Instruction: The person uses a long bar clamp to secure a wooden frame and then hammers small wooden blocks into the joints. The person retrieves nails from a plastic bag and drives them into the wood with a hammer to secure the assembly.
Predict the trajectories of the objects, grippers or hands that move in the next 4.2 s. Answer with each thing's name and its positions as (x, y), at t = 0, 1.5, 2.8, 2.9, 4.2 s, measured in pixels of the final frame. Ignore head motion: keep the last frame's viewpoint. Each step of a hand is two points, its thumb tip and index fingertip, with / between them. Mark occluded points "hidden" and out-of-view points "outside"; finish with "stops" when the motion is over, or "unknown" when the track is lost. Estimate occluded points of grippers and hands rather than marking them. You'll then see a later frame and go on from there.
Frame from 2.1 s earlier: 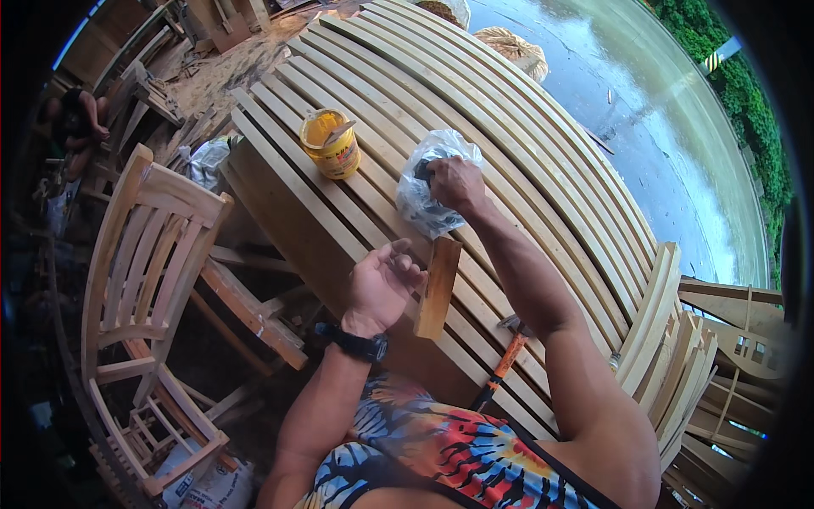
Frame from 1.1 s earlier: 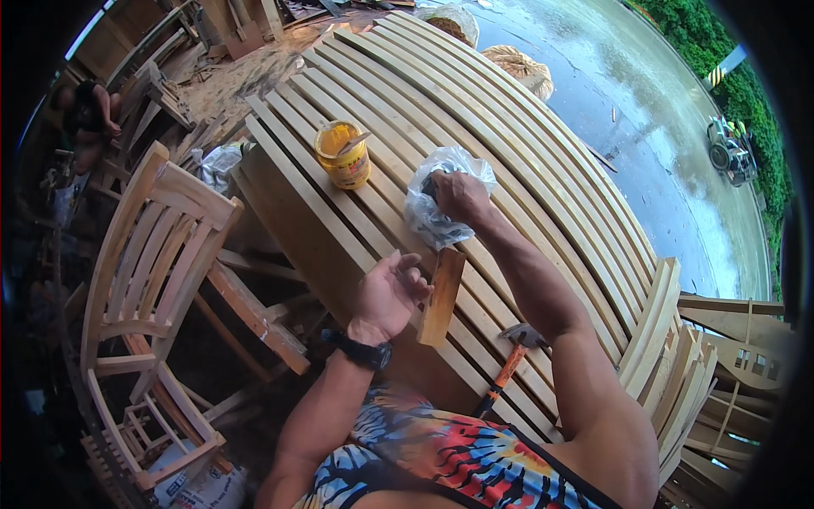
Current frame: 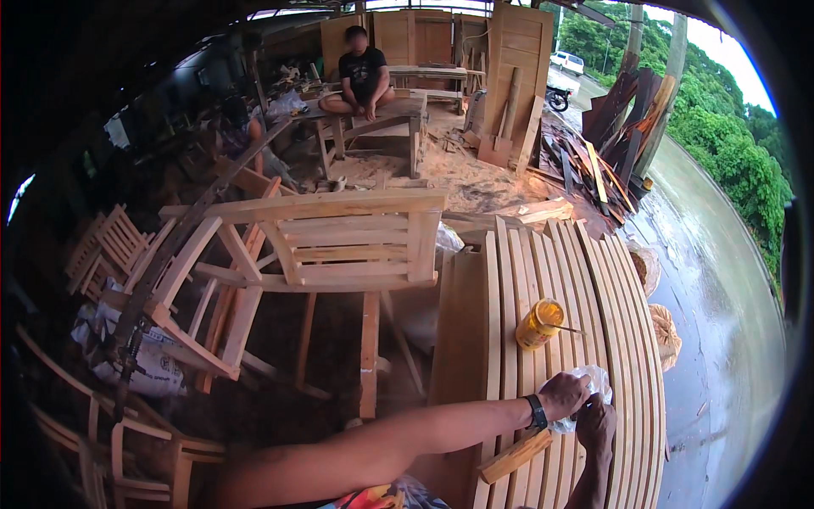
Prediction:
claw hammer with orange and black handle: hidden hidden (374, 262) (369, 264) (248, 214)
small bunch of metal nails: hidden (205, 173) (223, 199) (224, 199) hidden
left hand: (582, 395)/(577, 394) (207, 176)/(207, 174) (218, 204)/(219, 200) (221, 203)/(222, 200) (230, 210)/(228, 208)
right hand: (581, 406)/(586, 401) (458, 407)/(474, 410) (346, 292)/(356, 289) (343, 291)/(353, 289) (244, 236)/(254, 219)

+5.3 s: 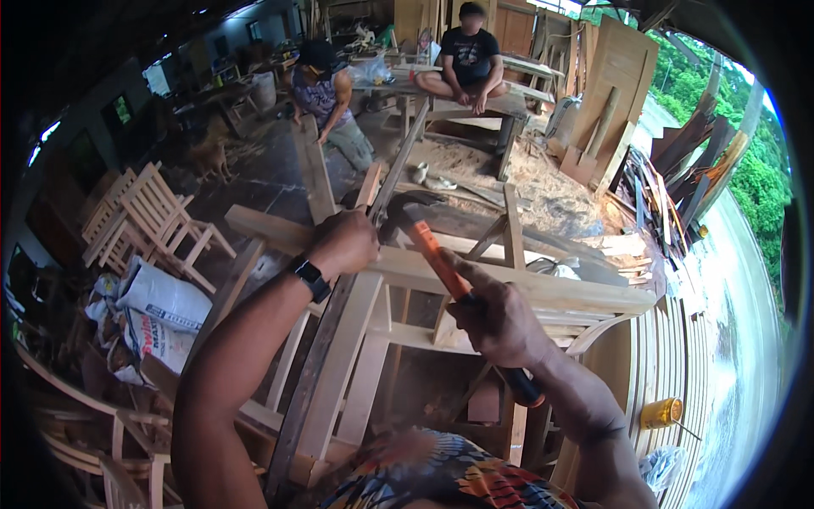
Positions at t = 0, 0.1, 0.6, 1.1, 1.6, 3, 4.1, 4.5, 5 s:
claw hammer with orange and black handle: (453, 280) (451, 285) (454, 281) (458, 258) (448, 265) (451, 284) (440, 286) (433, 293) (447, 278)
left hand: (375, 257)/(367, 249) (375, 259)/(368, 249) (375, 258)/(369, 249) (341, 237)/(348, 213) (354, 223)/(373, 236) (366, 226)/(370, 227) (371, 225)/(350, 229) stops
right hand: (460, 310)/(451, 260) (459, 310)/(450, 258) (463, 312)/(450, 259) (467, 293)/(461, 239) (463, 291)/(453, 238) (463, 310)/(450, 262) (466, 302)/(460, 251) (455, 306)/(453, 260) (459, 311)/(452, 265)

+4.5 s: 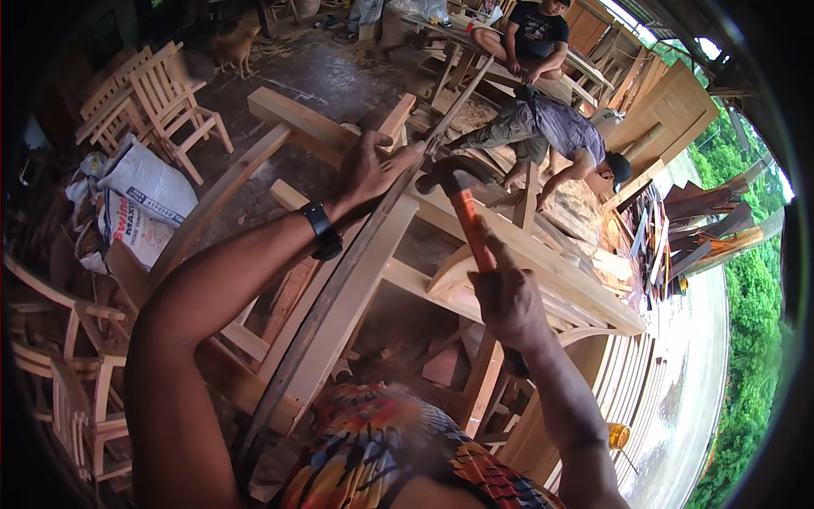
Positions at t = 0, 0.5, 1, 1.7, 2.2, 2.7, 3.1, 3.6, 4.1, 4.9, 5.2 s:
claw hammer with orange and black handle: (480, 244) (498, 233) (494, 247) (494, 260) (505, 258) (525, 206) (488, 182) (477, 170) (473, 168) (474, 177) (484, 141)
small bunch of metal nails: hidden hidden hidden (375, 150) (401, 158) (401, 166) stops
left hand: (419, 155)/(387, 148) (414, 152)/(383, 146) (393, 140)/(390, 149) (364, 148)/(378, 143) (401, 157)/(399, 156) (398, 171)/(397, 167) (401, 174)/(398, 172) stops
right hand: (498, 265)/(513, 218) (498, 272)/(510, 222) (491, 279)/(501, 227) (490, 290)/(503, 239) (495, 301)/(514, 241) (530, 255)/(529, 185) (508, 222)/(481, 154) (500, 211)/(473, 146) (501, 209)/(470, 145) (501, 206)/(472, 152) (499, 193)/(477, 134)

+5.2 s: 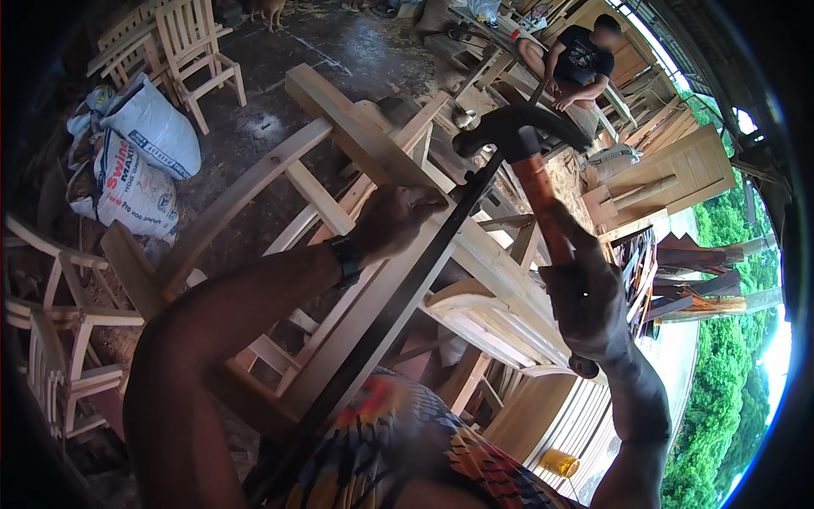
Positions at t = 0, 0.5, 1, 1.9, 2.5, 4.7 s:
claw hammer with orange and black handle: (551, 224) (525, 251) (539, 235) (570, 227) (519, 247) (546, 299)
left hand: (443, 204)/(442, 201) (441, 206)/(440, 205) (442, 207)/(442, 206) (425, 195)/(431, 194) (403, 169)/(408, 160) (388, 161)/(391, 153)
right hand: (546, 274)/(548, 217) (538, 285)/(528, 230) (549, 283)/(544, 222) (552, 273)/(563, 217) (531, 284)/(529, 236) (520, 338)/(530, 303)

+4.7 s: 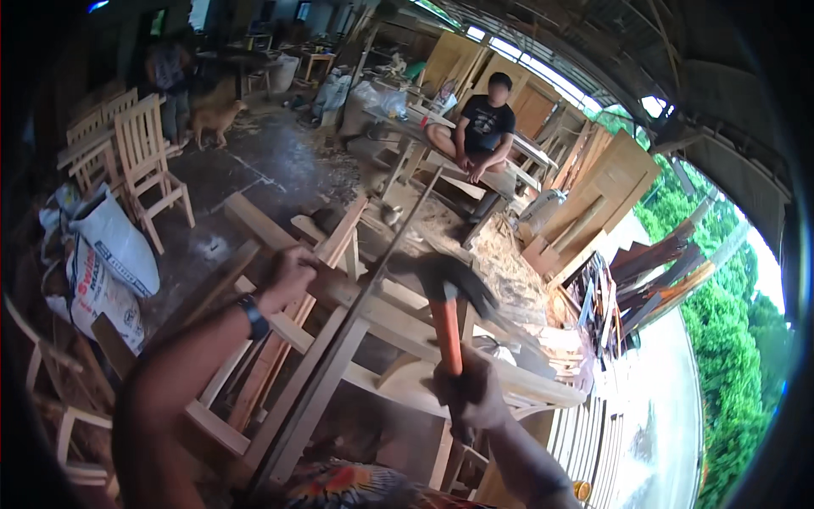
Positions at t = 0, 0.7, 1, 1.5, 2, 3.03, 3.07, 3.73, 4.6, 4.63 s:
claw hammer with orange and black handle: (450, 346) (428, 479) (414, 494) outside outside outside outside (290, 372) (298, 332) (306, 332)
small bunch of metal nails: hidden (312, 366) (265, 497) hidden hidden hidden hidden hidden hidden hidden
left hand: (311, 269)/(314, 262) (297, 375)/(292, 346) outside/(246, 506) unknown
right hand: (436, 384)/(438, 354) (418, 500)/(413, 493) outside outside outside outside outside (250, 396)/(315, 367) (299, 330)/(335, 304) (300, 335)/(335, 310)

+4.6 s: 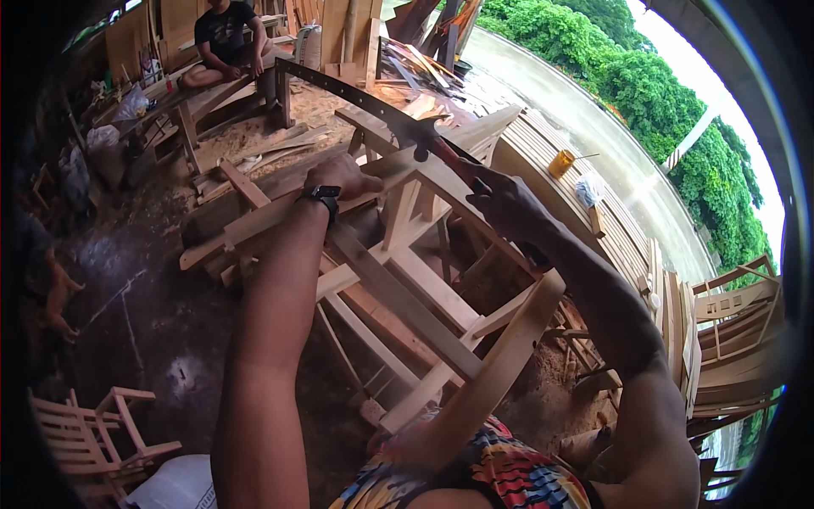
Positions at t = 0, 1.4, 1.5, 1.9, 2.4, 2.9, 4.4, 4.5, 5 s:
claw hammer with orange and black handle: (471, 178) (670, 229) (680, 251) (673, 276) (671, 269) (651, 265) (590, 189) (574, 182) (525, 195)
small bunch of metal nails: hidden hidden hidden hidden (531, 262) (533, 280) (529, 293) (551, 277) (583, 249)
left hand: (376, 189)/(346, 173) (311, 138)/(318, 131) (345, 136)/(350, 121) (555, 232)/(554, 229) (532, 262)/(527, 258) (528, 279)/(530, 272) (533, 295)/(526, 293) (556, 281)/(549, 284) (585, 249)/(585, 248)
right hand: (474, 182)/(466, 148) (666, 240)/(669, 197) (675, 275)/(682, 233) (673, 309)/(679, 275) (669, 305)/(673, 268) (653, 282)/(638, 264) (603, 209)/(575, 193) (591, 198)/(559, 188) (547, 208)/(521, 205)

